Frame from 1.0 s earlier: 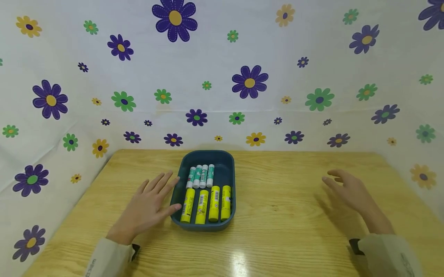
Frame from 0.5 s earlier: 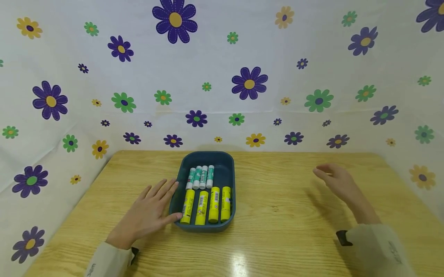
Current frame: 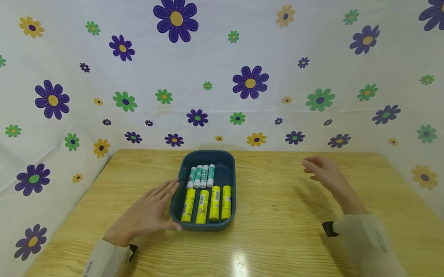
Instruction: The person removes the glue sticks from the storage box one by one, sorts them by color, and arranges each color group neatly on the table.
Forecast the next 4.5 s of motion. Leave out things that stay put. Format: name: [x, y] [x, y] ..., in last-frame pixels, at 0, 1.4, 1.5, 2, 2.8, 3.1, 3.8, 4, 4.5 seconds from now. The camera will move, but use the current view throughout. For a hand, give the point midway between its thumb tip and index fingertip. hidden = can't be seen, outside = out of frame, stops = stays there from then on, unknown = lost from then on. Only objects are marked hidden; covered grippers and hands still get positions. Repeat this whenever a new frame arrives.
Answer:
right hand: [301, 160] [240, 143] [237, 143] [221, 146] [217, 153] [216, 155] [212, 168] [211, 170] [209, 173]

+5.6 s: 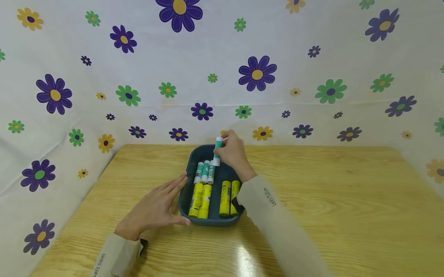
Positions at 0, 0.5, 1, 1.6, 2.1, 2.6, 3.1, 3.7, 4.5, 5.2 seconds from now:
green and white glue stick: [218, 152] [237, 146] [259, 150] [277, 164] [283, 170] stops
right hand: [219, 144] [239, 137] [260, 142] [276, 156] [282, 162] [281, 164] [283, 159] [264, 144] [230, 144] [215, 151]

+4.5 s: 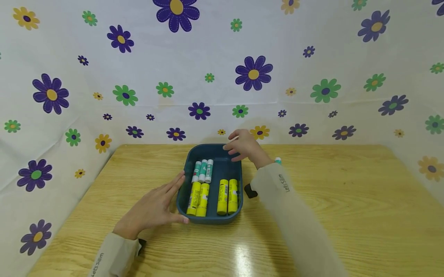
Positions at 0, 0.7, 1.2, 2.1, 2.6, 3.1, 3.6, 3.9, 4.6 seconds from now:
green and white glue stick: [209, 171] [209, 171] [209, 171] [207, 172] [206, 171] [209, 163] [214, 155] [222, 152] [247, 151]
right hand: [227, 143] [213, 150] [213, 156] [208, 164] [207, 167] [210, 157] [215, 149] [223, 145] [247, 144]

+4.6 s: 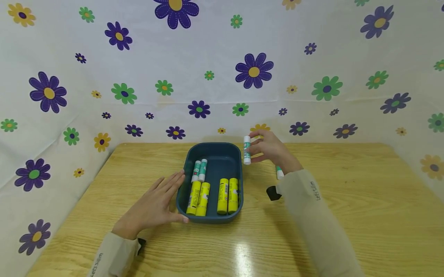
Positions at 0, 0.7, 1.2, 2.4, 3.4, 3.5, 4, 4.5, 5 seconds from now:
green and white glue stick: [247, 150] [273, 153] [286, 157] [288, 166] stops
right hand: [247, 143] [273, 146] [285, 149] [287, 160] [286, 160] [287, 159] [279, 146] [258, 142] [237, 139]

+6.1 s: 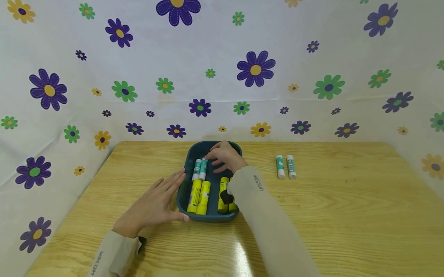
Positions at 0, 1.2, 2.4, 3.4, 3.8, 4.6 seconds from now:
green and white glue stick: [203, 168] [201, 169] [202, 166] [210, 152] [229, 146] [256, 145]
right hand: [209, 153] [202, 160] [202, 158] [212, 143] [231, 137] [257, 137]

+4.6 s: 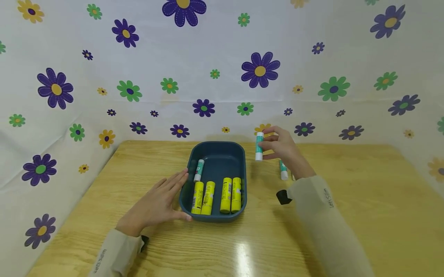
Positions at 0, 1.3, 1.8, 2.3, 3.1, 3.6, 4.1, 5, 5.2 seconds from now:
green and white glue stick: [259, 146] [302, 157] [306, 162] [305, 167] [297, 166] stops
right hand: [260, 138] [301, 148] [304, 154] [303, 159] [302, 160] [303, 158] [293, 145] [247, 131] [237, 133]

